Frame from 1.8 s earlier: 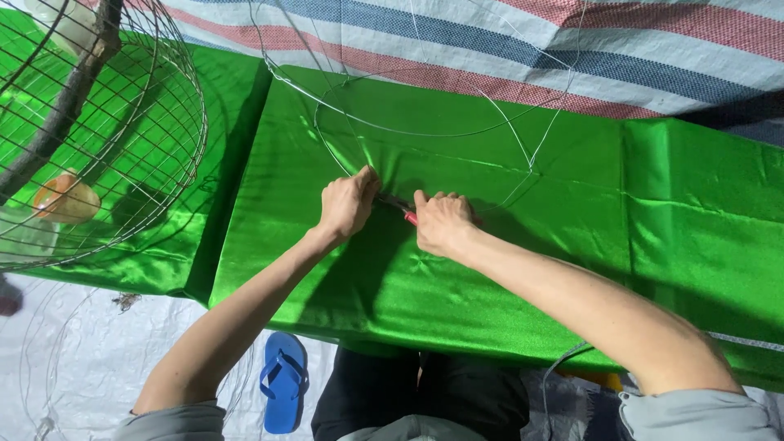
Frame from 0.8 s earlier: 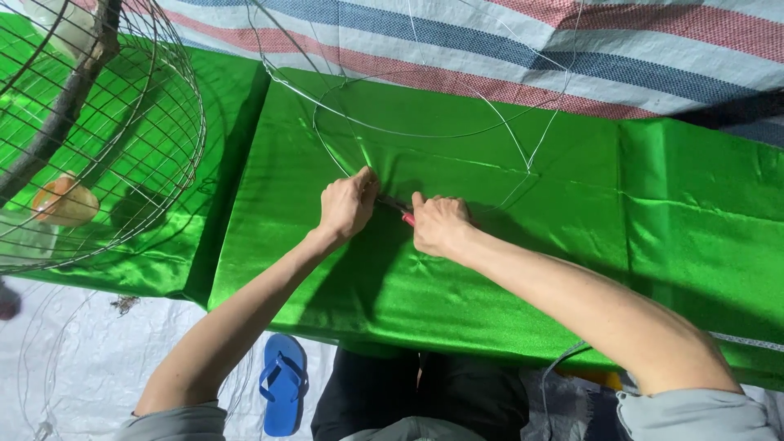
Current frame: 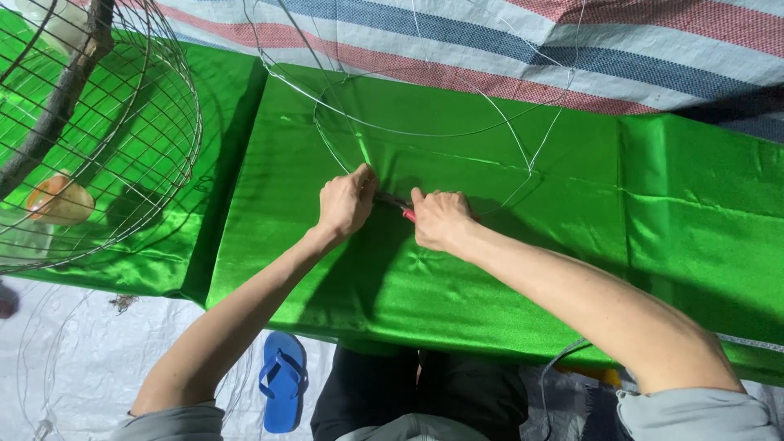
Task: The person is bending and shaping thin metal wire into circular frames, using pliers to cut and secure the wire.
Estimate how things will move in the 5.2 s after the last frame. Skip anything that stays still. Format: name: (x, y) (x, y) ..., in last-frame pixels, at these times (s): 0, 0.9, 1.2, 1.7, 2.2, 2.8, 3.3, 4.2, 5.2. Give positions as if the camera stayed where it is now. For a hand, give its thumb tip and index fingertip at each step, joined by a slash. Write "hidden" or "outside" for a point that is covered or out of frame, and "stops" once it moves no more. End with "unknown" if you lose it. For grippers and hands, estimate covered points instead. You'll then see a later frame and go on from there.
red-handled pliers: (409, 211) (421, 206) (438, 208) (427, 208) stops
long thin wire strand: (325, 74) (347, 83) (343, 79) (373, 79) (362, 76) (361, 78) (340, 78) (350, 77) (331, 76)
right hand: (428, 219)/(424, 201) (443, 214)/(433, 192) (463, 222)/(448, 199) (448, 221)/(433, 199) (441, 220)/(434, 194) (432, 215)/(433, 197) (425, 211)/(436, 201) (438, 215)/(440, 204) (431, 213)/(435, 208)

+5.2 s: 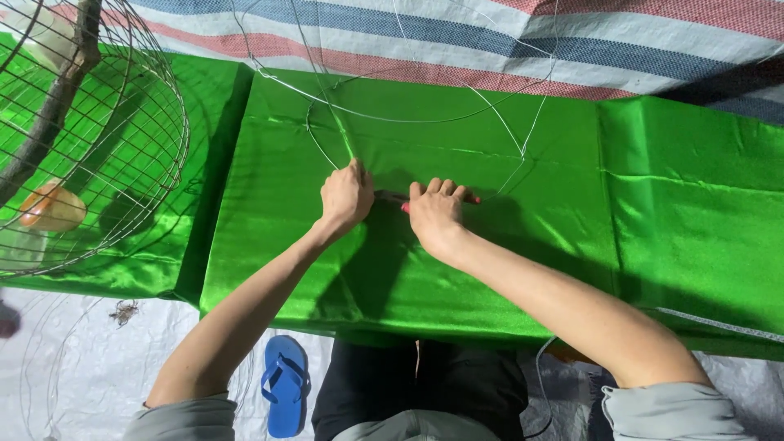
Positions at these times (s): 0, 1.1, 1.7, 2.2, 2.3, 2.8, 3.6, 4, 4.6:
red-handled pliers: (416, 201) (421, 201) (423, 192) (419, 194) (419, 198) (498, 236) (488, 328) stops
circular thin wire frame: (409, 97) (409, 95) (407, 99) (407, 99) (403, 99) (402, 103) (411, 119) (399, 103) (400, 90)
long thin wire strand: (317, 74) (326, 71) (326, 73) (330, 78) (330, 77) (322, 84) (399, 29) (442, 45) (434, 49)
left hand: (366, 177)/(359, 181) (364, 175)/(359, 178) (366, 178)/(360, 181) (368, 175)/(361, 179) (368, 178)/(362, 183) (369, 187)/(363, 189) (374, 193)/(371, 199) (372, 192)/(369, 193) (347, 210)/(355, 198)
right hand: (422, 203)/(426, 198) (424, 198)/(426, 194) (426, 197)/(427, 195) (424, 195)/(427, 195) (427, 199)/(426, 196) (525, 235)/(505, 227) (413, 172)/(415, 154) (354, 139)/(360, 142) (369, 120)/(368, 143)

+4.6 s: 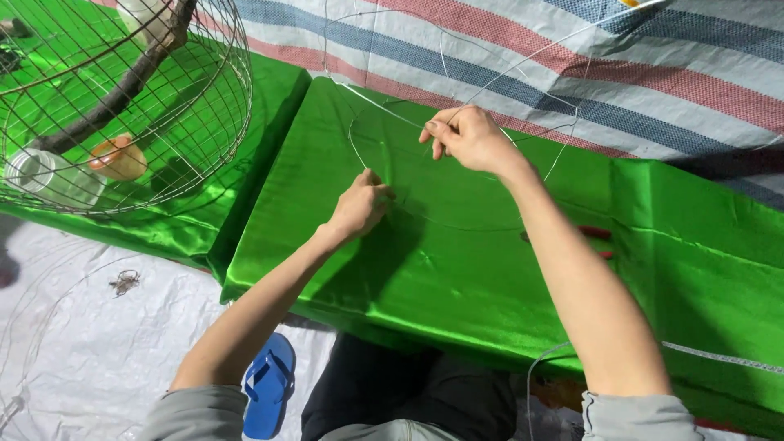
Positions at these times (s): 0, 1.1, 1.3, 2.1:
long thin wire strand: (502, 76) (503, 75) (504, 72) (519, 67)
left hand: (381, 208)/(390, 198) (406, 220)/(406, 216) stops
right hand: (432, 125)/(427, 146) (439, 136)/(437, 151) (443, 130)/(440, 146) (454, 131)/(451, 135)

